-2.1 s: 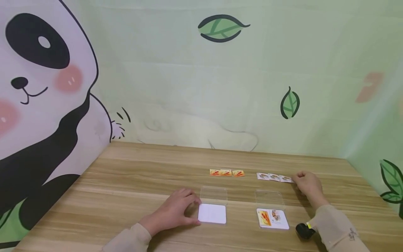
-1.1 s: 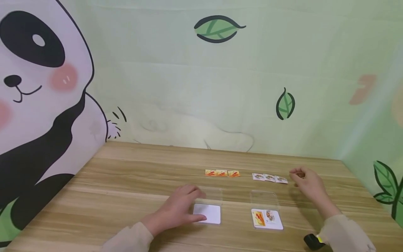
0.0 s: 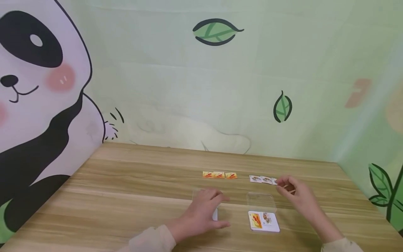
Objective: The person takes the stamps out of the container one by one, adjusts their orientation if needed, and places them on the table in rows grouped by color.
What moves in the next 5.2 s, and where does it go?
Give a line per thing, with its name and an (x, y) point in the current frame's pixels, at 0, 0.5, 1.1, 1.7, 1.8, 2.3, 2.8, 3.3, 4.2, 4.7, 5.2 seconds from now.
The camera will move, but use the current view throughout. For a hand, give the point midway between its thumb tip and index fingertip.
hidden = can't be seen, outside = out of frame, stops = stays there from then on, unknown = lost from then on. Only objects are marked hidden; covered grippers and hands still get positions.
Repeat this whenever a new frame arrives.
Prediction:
yellow and red stamp: (256, 220) (256, 220) (256, 220) (256, 220) (256, 220) (256, 221) (256, 220) (257, 220) (258, 221) (261, 215) (261, 213)
left hand: (225, 205) (235, 208) (242, 211) (244, 212) stops
right hand: (268, 180) (261, 188) (251, 200) (249, 208) (248, 209) (247, 211) (248, 211) (251, 209) (250, 206) (254, 203) (255, 201)

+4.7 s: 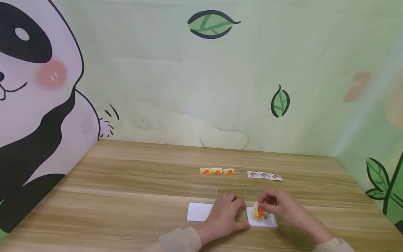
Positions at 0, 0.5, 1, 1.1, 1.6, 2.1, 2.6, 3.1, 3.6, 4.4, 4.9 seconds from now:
yellow and red stamp: (259, 211) (259, 209) (259, 202) (260, 201) (259, 190) (255, 176) (251, 168) (246, 166) (244, 166) (239, 170) (239, 172)
right hand: (251, 199) (253, 197) (255, 191) (256, 190) (256, 182) (253, 169) (248, 162) (244, 160) (242, 161) (238, 167) (238, 168)

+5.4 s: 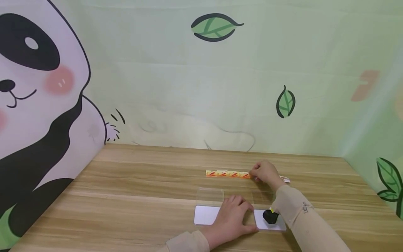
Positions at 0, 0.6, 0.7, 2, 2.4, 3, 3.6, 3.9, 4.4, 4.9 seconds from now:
right hand: (245, 170) (248, 168) (249, 168) (258, 168) (261, 174) (263, 184) (264, 197) (264, 199) (265, 205) (263, 208)

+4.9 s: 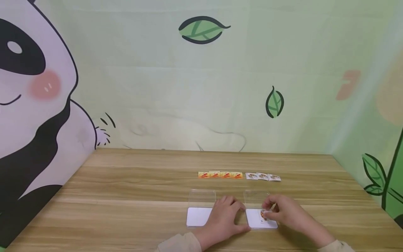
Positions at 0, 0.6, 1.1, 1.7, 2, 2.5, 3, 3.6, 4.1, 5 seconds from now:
white stamp with brown picture: (264, 216) (264, 216) (264, 216) (264, 217) (264, 217) (264, 217) (264, 216) (265, 216) (266, 215) (269, 207)
right hand: (255, 207) (255, 208) (255, 209) (255, 208) (255, 208) (256, 207) (257, 205) (258, 204) (260, 202) (264, 196)

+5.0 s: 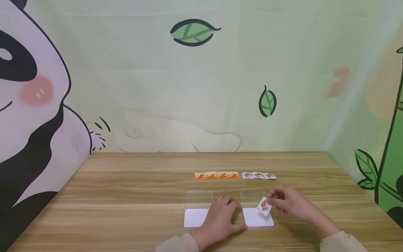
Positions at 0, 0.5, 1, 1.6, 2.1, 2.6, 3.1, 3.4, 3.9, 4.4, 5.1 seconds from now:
white stamp with brown picture: (264, 206) (268, 204) (271, 194) (274, 183) (276, 174) (279, 171) (282, 171) (283, 173) (283, 176) stops
right hand: (259, 194) (262, 192) (266, 184) (270, 175) (273, 169) (276, 166) (279, 166) (280, 168) (280, 171) stops

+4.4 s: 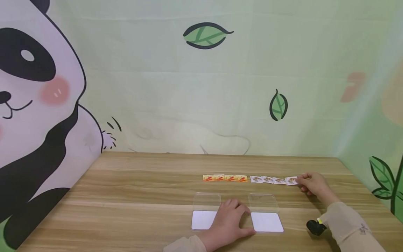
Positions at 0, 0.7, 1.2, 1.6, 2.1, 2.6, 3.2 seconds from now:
right hand: (288, 177) (288, 177) (288, 177) (288, 177) (289, 176) (286, 176) (276, 173)

